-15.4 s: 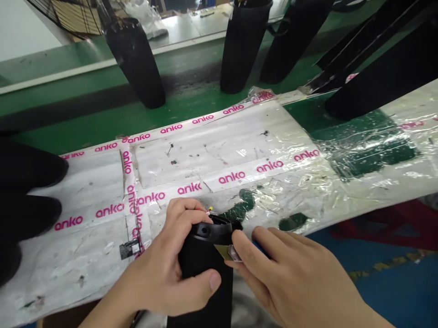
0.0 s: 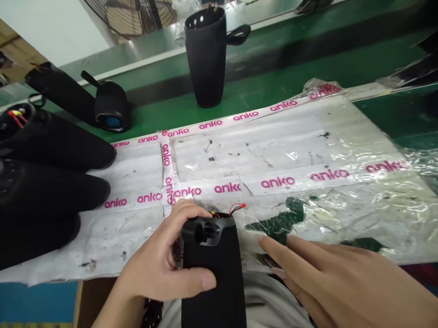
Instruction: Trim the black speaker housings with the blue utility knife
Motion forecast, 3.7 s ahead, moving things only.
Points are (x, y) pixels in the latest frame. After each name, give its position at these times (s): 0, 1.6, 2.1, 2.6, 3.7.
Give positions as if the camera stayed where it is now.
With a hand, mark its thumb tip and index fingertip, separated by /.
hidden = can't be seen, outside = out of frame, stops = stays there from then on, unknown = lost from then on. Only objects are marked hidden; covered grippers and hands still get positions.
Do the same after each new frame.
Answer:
black speaker housing: (214, 272) (228, 266) (233, 277) (220, 276) (186, 267)
blue utility knife: hidden hidden hidden (282, 268) (223, 272)
left hand: (219, 287)/(215, 221) (221, 270)/(238, 237) (240, 263)/(244, 241) (231, 275)/(223, 237) (172, 260)/(178, 213)

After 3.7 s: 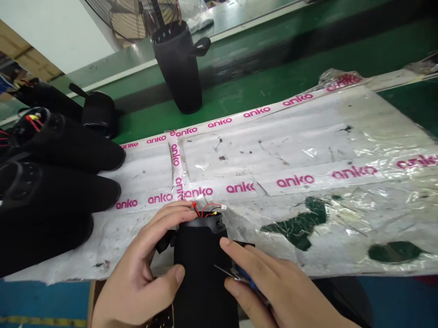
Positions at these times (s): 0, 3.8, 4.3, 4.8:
black speaker housing: (204, 272) (250, 289) (221, 280) (195, 285)
blue utility knife: (243, 277) hidden (259, 271) (229, 279)
left hand: (188, 262)/(193, 215) (269, 272)/(243, 242) (200, 267)/(214, 229) (213, 292)/(198, 238)

